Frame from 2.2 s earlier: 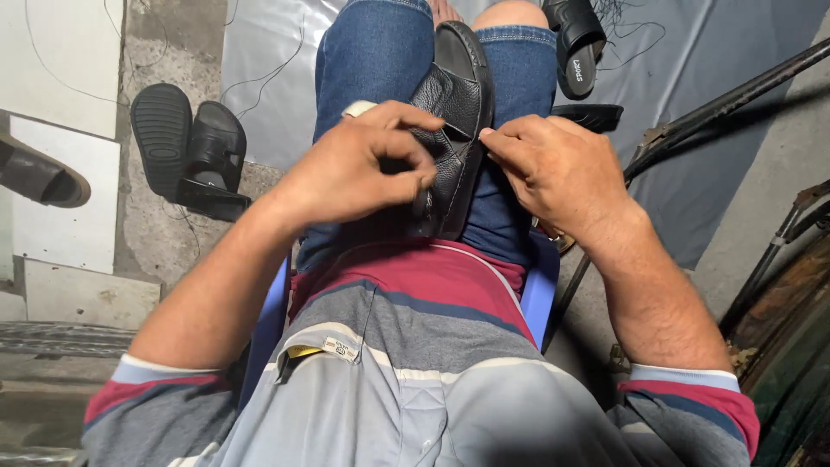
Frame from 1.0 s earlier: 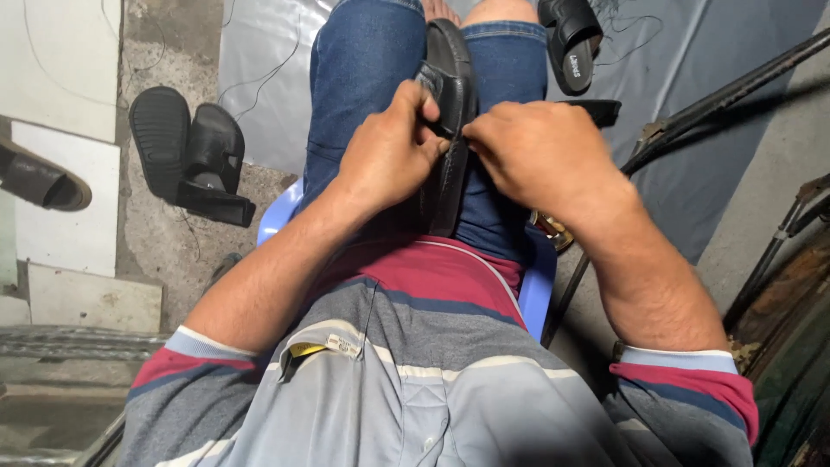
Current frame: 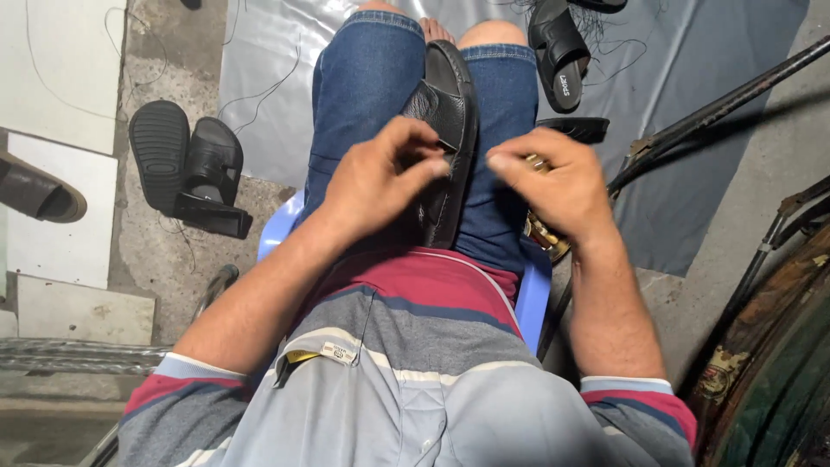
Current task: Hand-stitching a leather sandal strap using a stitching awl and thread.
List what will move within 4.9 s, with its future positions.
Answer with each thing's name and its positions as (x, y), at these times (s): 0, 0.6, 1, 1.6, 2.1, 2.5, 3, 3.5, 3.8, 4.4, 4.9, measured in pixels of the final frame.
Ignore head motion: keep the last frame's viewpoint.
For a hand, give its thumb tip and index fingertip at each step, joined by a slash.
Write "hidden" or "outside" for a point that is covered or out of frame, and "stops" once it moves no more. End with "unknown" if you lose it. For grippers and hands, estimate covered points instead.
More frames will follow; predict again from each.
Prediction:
black leather slide sandal: (446, 143) (443, 140) (443, 144) (443, 144) (443, 144) (443, 144) (430, 155) (432, 163) (433, 151) (444, 151) (452, 140)
brass-handled stitching awl: (534, 163) (473, 182) (477, 161) (520, 165) (520, 152) (515, 159) (486, 196) (500, 194) (556, 193) (496, 111) (503, 100)
black stitching thread: (469, 156) (432, 164) (436, 168) (470, 156) (468, 143) (460, 147) (448, 174) (434, 182) (316, 156) hidden hidden
left hand: (440, 168)/(435, 137) (418, 189)/(426, 141) (428, 192)/(423, 137) (404, 189)/(398, 193) (446, 198)/(433, 147) (432, 160)/(439, 146) (439, 214)/(440, 171) (396, 204)/(409, 192) (214, 128)/(198, 121) (423, 132)/(441, 114) (434, 126)/(438, 91)
right hand: (489, 163)/(492, 153) (451, 175)/(435, 161) (448, 165)/(441, 157) (488, 158)/(498, 117) (484, 147)/(484, 137) (480, 148)/(476, 139) (455, 184)/(470, 160) (472, 182)/(477, 167) (522, 193)/(522, 175) (467, 100)/(458, 81) (476, 90)/(468, 69)

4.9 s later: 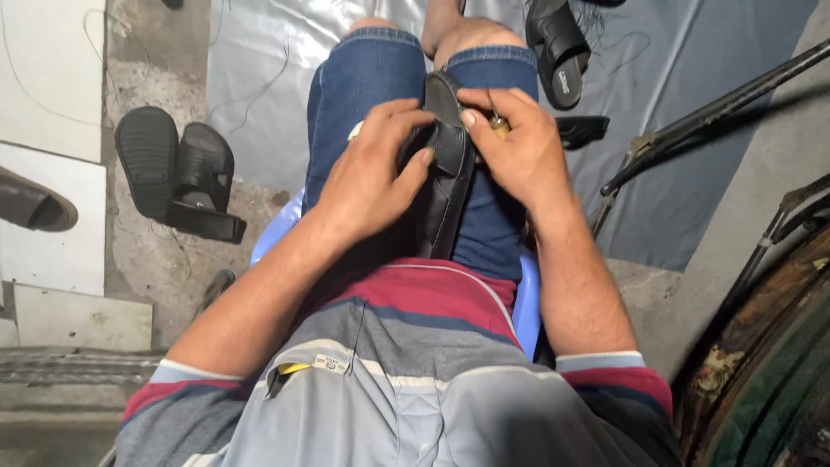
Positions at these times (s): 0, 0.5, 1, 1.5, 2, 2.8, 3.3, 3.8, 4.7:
brass-handled stitching awl: (498, 125) (482, 153) (466, 182) (464, 180) (465, 174) (466, 174) (467, 178) hidden hidden
left hand: (426, 156)/(429, 118) (434, 196)/(440, 181) (433, 174)/(440, 170) (441, 188)/(445, 186) (460, 148)/(444, 124) (492, 131)/(439, 138) (454, 144)/(454, 119) (428, 232)/(432, 223) (448, 191)/(456, 168)
right hand: (469, 115)/(461, 92) (494, 148)/(481, 115) (488, 195)/(470, 179) (488, 196)/(468, 180) (495, 195)/(470, 169) (482, 194)/(481, 184) (470, 184)/(472, 173) (478, 179)/(477, 179) (477, 185)/(468, 176)

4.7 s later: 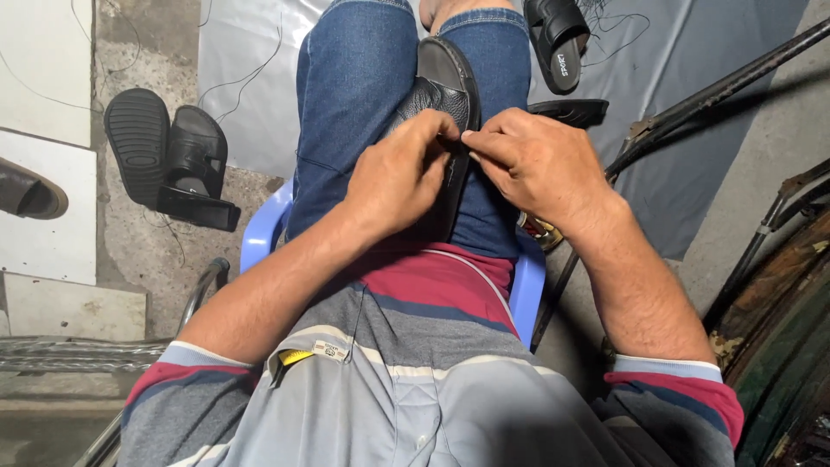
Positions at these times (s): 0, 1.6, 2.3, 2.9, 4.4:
brass-handled stitching awl: hidden outside (494, 145) (504, 166) (466, 138)
black stitching thread: hidden (505, 149) (482, 147) (454, 145) hidden
left hand: (446, 159)/(454, 134) (428, 191)/(443, 173) (402, 191)/(431, 223) (431, 164)/(439, 147) (449, 161)/(445, 66)
right hand: (474, 152)/(466, 143) outside (474, 140)/(473, 130) (475, 151)/(465, 142) (504, 150)/(468, 133)

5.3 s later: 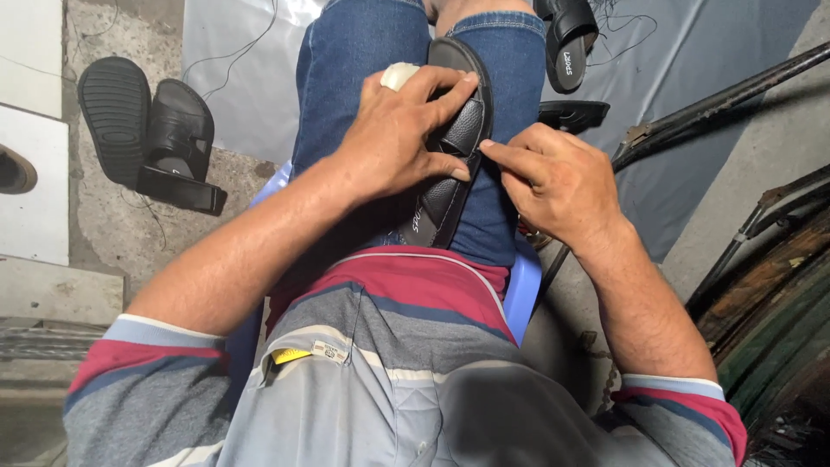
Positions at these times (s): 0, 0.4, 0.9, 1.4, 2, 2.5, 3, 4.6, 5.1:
black stitching thread: hidden hidden hidden (427, 176) (454, 156) hidden hidden hidden (478, 163)
left hand: (467, 182)/(476, 77) (480, 176)/(473, 77) (457, 178)/(451, 97) (382, 210)/(388, 207) (444, 171)/(429, 146) (455, 162)/(440, 142) (448, 166)/(482, 120) (438, 200)/(444, 193) (398, 189)/(396, 187)
right hand: (507, 157)/(487, 145) (502, 151)/(482, 141) (487, 157)/(483, 146) (491, 161)/(488, 153) (500, 158)/(487, 147) (495, 159)/(489, 145) (518, 181)/(489, 153) unknown

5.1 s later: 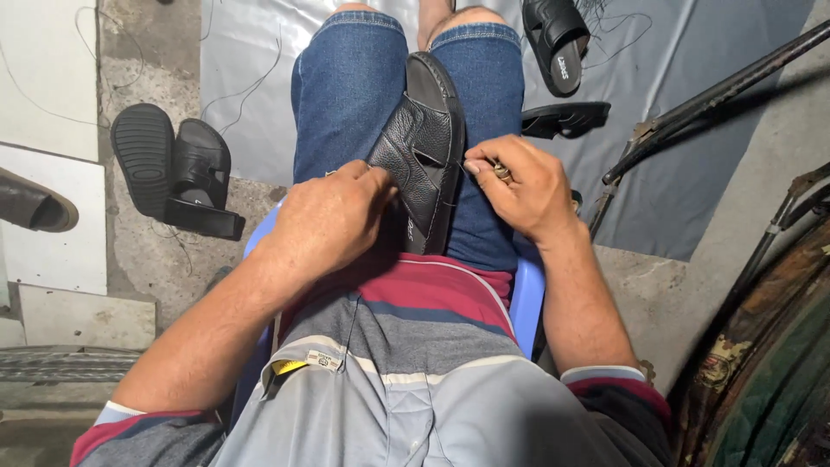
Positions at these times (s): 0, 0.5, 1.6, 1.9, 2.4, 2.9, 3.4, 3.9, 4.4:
brass-handled stitching awl: (499, 171) (502, 158) (460, 155) (459, 155) (469, 146) (464, 147) hidden hidden hidden
black stitching thread: (456, 166) (451, 159) hidden hidden hidden hidden hidden hidden (440, 177)
left hand: (382, 195)/(381, 194) (437, 206)/(412, 162) (443, 132)/(436, 100) (451, 130)/(435, 112) (477, 107)/(437, 125) (479, 108)/(432, 122) (391, 192)/(399, 166) (436, 189)/(444, 180) (415, 201)/(421, 199)
right hand: (469, 160)/(466, 156) (469, 152)/(468, 145) (496, 167)/(464, 152) (498, 165)/(462, 149) (489, 172)/(472, 148) (466, 158)/(474, 150) (471, 155)/(464, 145) (477, 150)/(468, 143) (476, 146)/(470, 140)

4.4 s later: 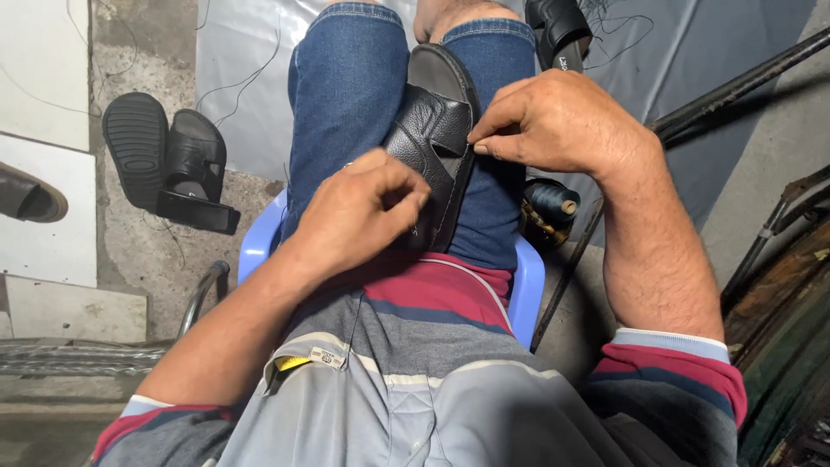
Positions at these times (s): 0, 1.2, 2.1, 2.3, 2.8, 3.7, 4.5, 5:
brass-handled stitching awl: hidden hidden hidden hidden hidden (483, 169) (490, 158) (500, 159)
black stitching thread: (444, 175) hidden (444, 156) (449, 157) (478, 152) (444, 162) (445, 153) (445, 154)
left hand: (417, 199)/(424, 198) (443, 166)/(430, 145) (438, 167)/(418, 149) (442, 168)/(428, 154) (435, 174)/(442, 129) (430, 186)/(435, 178) (409, 225)/(424, 226) (412, 182)/(411, 159)
right hand: (480, 145)/(474, 139) (475, 154)/(468, 141) (473, 149)/(469, 141) (466, 154)/(462, 141) (553, 167)/(504, 141) (461, 173)/(467, 162) (461, 146)/(455, 140) (464, 150)/(460, 144)

